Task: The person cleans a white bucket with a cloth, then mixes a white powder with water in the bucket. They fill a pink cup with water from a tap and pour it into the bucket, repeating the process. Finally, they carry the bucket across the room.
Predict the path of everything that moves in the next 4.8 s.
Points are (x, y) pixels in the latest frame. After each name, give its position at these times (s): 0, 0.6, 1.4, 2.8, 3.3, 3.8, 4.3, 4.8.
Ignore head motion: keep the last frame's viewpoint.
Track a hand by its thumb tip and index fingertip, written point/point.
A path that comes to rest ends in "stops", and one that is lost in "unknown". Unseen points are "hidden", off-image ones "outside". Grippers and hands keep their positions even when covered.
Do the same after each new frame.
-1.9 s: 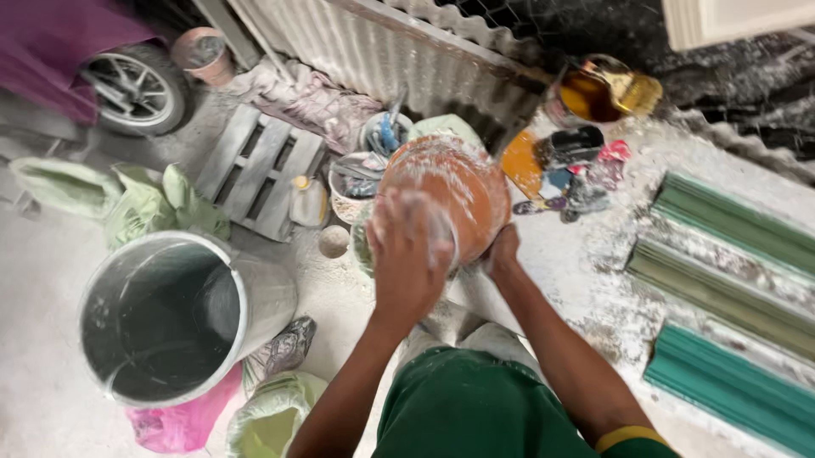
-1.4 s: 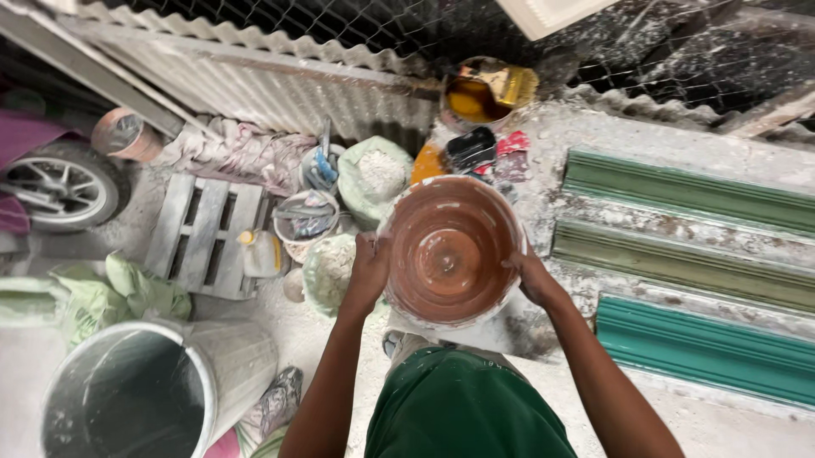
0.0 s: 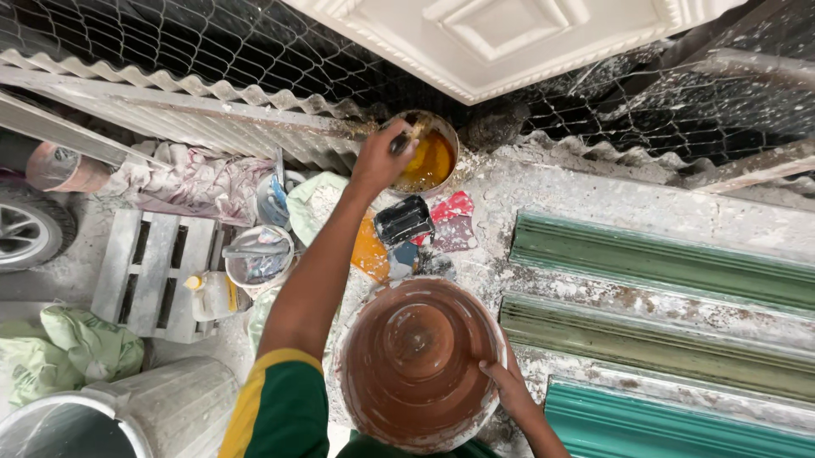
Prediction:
orange plaster-stained bucket: (419, 363) (417, 340) (387, 353) (394, 349) (398, 357) (407, 357) (394, 350) (386, 352)
wide paintbrush with yellow bristles: (407, 137) (294, 206) (381, 355) hidden hidden (385, 372) (354, 398) hidden
left hand: (418, 148)/(416, 130) (282, 211)/(290, 193) (391, 350)/(390, 337) (405, 395)/(402, 379) (400, 387)/(392, 374) (402, 373)/(410, 352) (371, 374)/(370, 369) (408, 375)/(405, 350)
right hand: (485, 362)/(491, 326) (476, 379)/(477, 363) (426, 428)/(441, 380) (419, 420)/(458, 378) (427, 440)/(465, 380) (430, 437)/(469, 394) (418, 422)/(459, 383) (410, 430)/(447, 374)

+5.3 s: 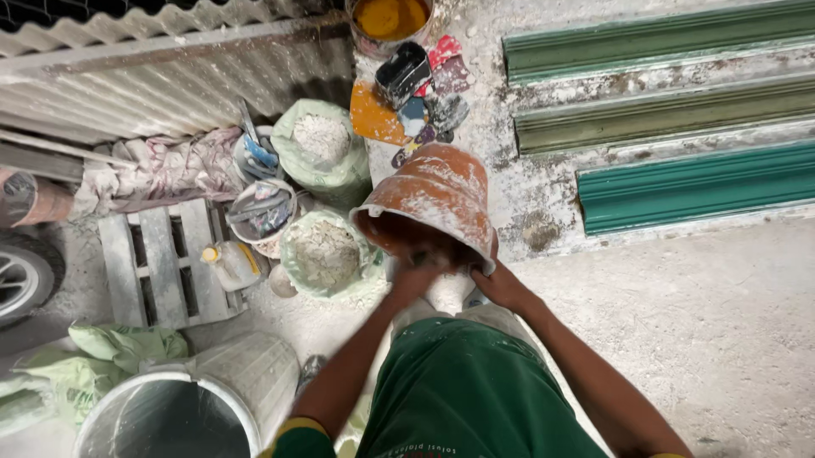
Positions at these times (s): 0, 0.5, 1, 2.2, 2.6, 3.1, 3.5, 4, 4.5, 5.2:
orange plaster-stained bucket: (428, 207) (451, 214) (439, 209) (448, 201) (454, 205) (451, 203) (450, 181) (504, 233) (543, 291) (761, 401)
wide paintbrush with yellow bristles: hidden hidden hidden (492, 207) (461, 205) (466, 183) (371, 110) outside outside hidden
left hand: (436, 247)/(427, 231) (440, 238)/(434, 229) (444, 227)/(441, 223) (485, 189)/(483, 191) (468, 192)/(477, 184) (478, 201)/(474, 193) (378, 126)/(370, 124) outside (516, 127)/(517, 128) outside
right hand: (466, 268)/(459, 248) (503, 261)/(523, 202) (477, 270)/(503, 227) (483, 164)/(473, 138) (467, 156)/(447, 138) (467, 148)/(448, 136) (492, 114)/(476, 116) (566, 244)/(568, 220) (584, 346)/(596, 326) (730, 454)/(739, 439)

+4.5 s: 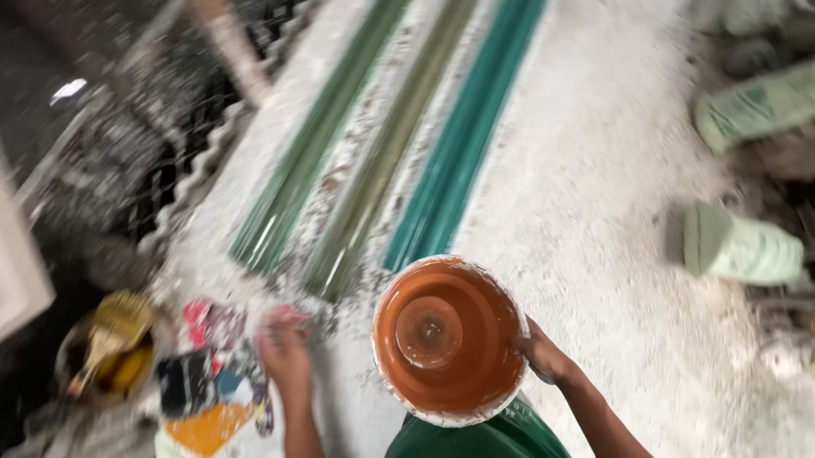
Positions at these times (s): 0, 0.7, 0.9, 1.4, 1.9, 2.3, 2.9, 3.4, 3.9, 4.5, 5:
orange plaster-stained bucket: (450, 340) (618, 239) (643, 204) (694, 73) outside outside outside outside outside outside outside
left hand: (287, 311)/(290, 306) (603, 199)/(583, 176) (622, 164)/(602, 145) (692, 8)/(677, 7) outside outside outside outside outside outside outside
right hand: (511, 344)/(502, 313) (647, 274)/(639, 256) (678, 239)/(668, 223) (708, 130)/(700, 130) (748, 14)/(739, 19) outside outside outside outside outside outside

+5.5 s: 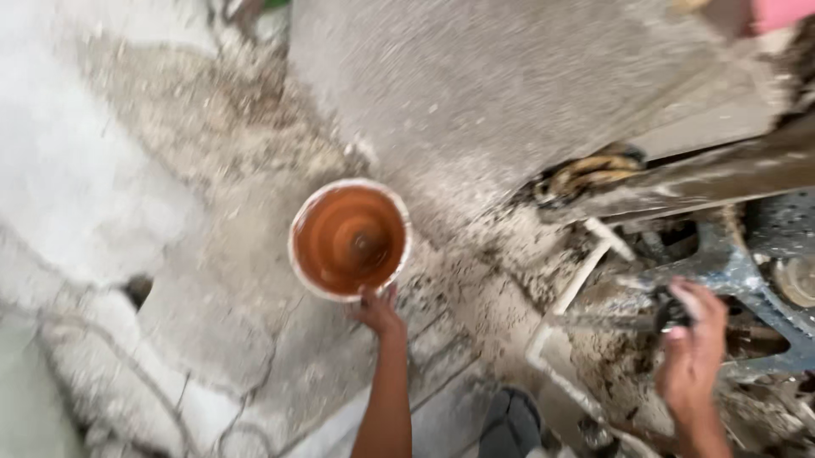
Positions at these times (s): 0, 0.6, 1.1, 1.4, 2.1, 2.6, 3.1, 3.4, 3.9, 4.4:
pink plastic dipper cup: (779, 14) outside (521, 261) (574, 261) (577, 265) (577, 267) (575, 266) stops
left hand: (358, 278)/(342, 304) outside (496, 293)/(486, 304) (541, 297)/(522, 298) (544, 300)/(523, 305) (543, 297)/(520, 304) (540, 295)/(518, 304) (541, 295)/(521, 302) (535, 297)/(518, 308) (533, 295)/(513, 304)
right hand: (680, 326)/(672, 288) (624, 325)/(633, 281) (611, 276)/(642, 286) (623, 272)/(657, 292) (641, 269)/(649, 283) (670, 283)/(653, 261) (672, 284)/(650, 259) stops

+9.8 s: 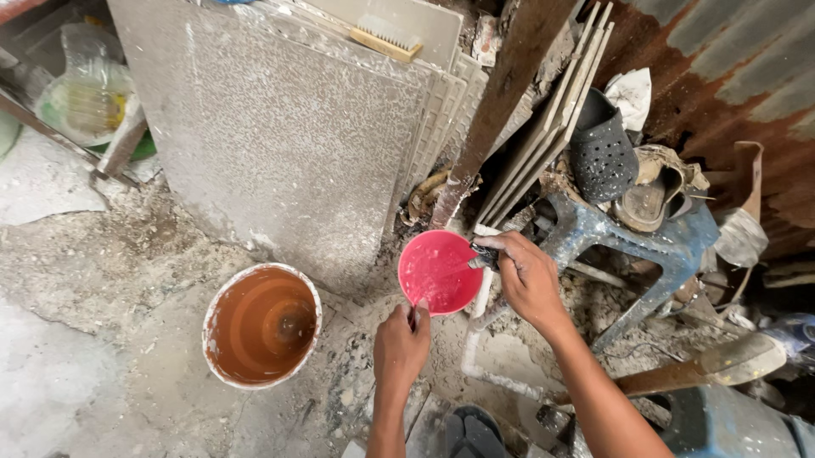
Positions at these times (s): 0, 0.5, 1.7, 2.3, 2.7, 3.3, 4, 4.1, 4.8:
left hand: (423, 307)/(418, 327) (425, 311)/(419, 332) (435, 307)/(428, 330) (429, 309)/(429, 331) (431, 312)/(434, 332) (434, 313)/(432, 333) (435, 312)/(433, 335) (435, 313)/(435, 339) (434, 311)/(434, 330)

